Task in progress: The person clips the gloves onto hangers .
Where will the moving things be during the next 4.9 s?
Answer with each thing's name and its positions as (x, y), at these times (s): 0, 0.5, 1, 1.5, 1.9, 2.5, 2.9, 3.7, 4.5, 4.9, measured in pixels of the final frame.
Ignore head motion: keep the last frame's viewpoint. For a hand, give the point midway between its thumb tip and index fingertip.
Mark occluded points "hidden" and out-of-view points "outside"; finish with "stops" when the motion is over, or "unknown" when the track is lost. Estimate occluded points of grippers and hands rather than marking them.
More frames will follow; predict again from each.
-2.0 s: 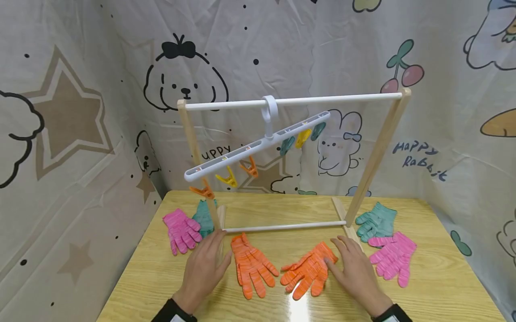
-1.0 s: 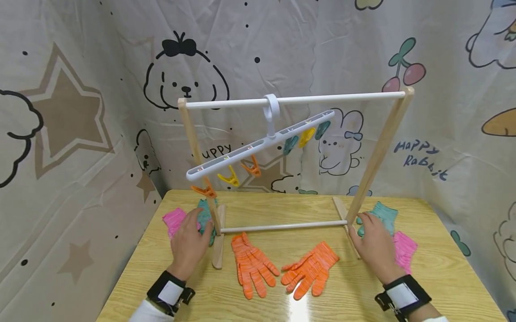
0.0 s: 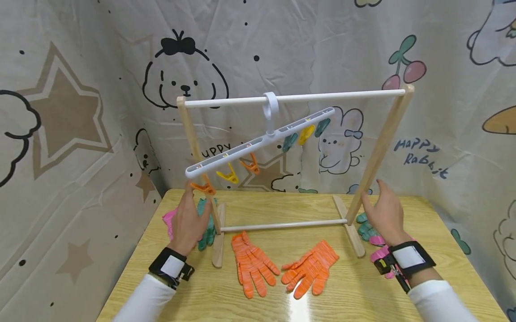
left hand: (197, 187) (205, 185) (207, 193) stops
right hand: (362, 185) (355, 178) (353, 182) (355, 184) (354, 185) (355, 185) (355, 187) (357, 190) (358, 196) (359, 198)

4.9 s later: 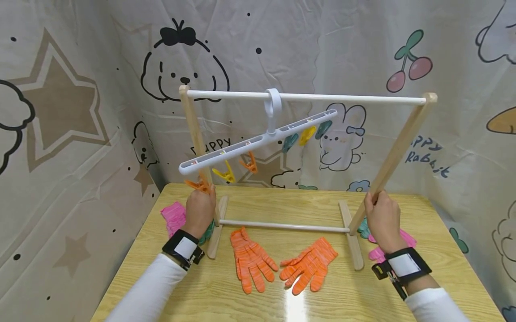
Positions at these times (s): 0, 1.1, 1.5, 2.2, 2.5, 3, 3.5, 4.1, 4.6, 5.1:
left hand: (207, 187) (208, 190) (207, 185) (209, 189) (207, 186) (208, 186) (209, 191) (208, 193) (206, 196) (206, 199)
right hand: (360, 196) (361, 197) (361, 196) (360, 196) (360, 195) (360, 196) (357, 198) (358, 201) (359, 209) (356, 214)

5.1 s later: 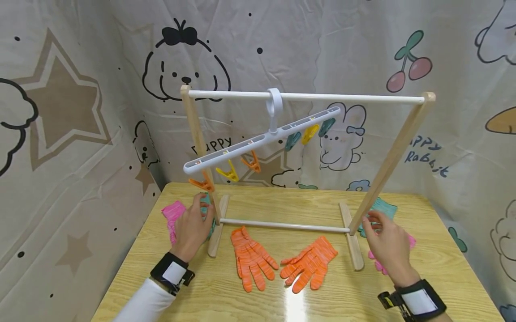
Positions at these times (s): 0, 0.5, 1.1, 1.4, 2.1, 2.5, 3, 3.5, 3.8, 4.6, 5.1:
left hand: (207, 198) (210, 204) (214, 212) (218, 213) (227, 218) (231, 222) (236, 226) (235, 229) stops
right hand: (356, 213) (346, 220) (335, 225) (330, 225) (314, 225) (305, 226) (295, 229) (283, 233) (277, 234) stops

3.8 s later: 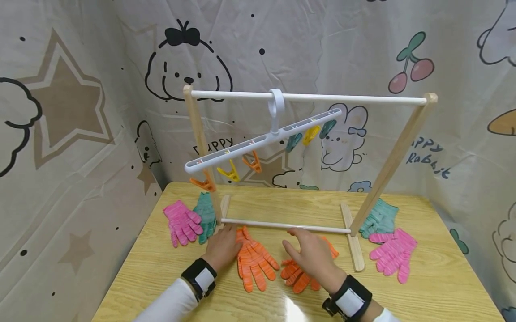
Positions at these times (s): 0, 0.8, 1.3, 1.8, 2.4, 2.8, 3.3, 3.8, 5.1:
orange knit glove: (253, 258) (253, 259) (252, 259) (254, 259) (255, 254) (253, 250) (249, 245) (241, 237) (228, 222)
left hand: (235, 232) (238, 232) (237, 231) (240, 231) (243, 228) (240, 226) (237, 223) (231, 217) (215, 204)
right hand: (278, 234) (276, 236) (277, 235) (279, 233) (280, 229) (281, 226) (277, 221) (271, 218) (245, 208)

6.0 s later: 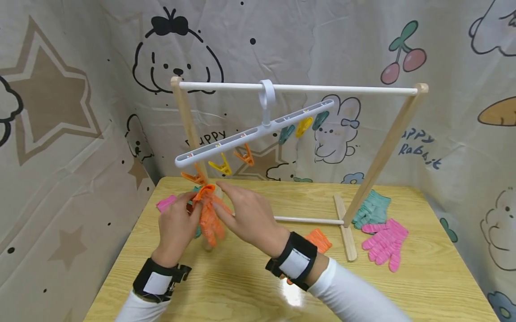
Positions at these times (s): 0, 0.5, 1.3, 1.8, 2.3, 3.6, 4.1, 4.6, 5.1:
orange knit glove: (210, 215) (205, 216) (205, 214) (206, 219) (209, 222) (217, 222) (219, 224) (220, 225) (223, 227)
left hand: (197, 196) (191, 196) (191, 191) (192, 197) (197, 197) (203, 198) (207, 202) stops
right hand: (212, 192) (205, 188) (192, 177) (187, 183) (191, 184) (205, 182) stops

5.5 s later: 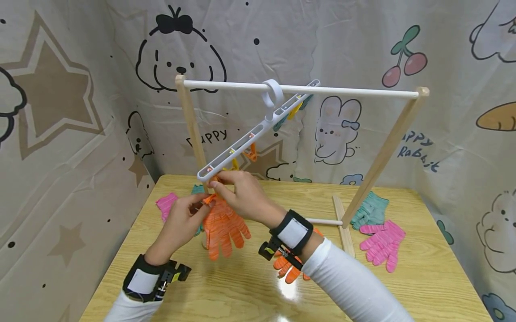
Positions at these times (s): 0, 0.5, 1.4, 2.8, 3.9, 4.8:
orange knit glove: (224, 224) (221, 222) (220, 223) (222, 222) (219, 210) (217, 205)
right hand: (206, 182) (205, 182) (204, 184) (202, 185) (223, 192) (243, 204)

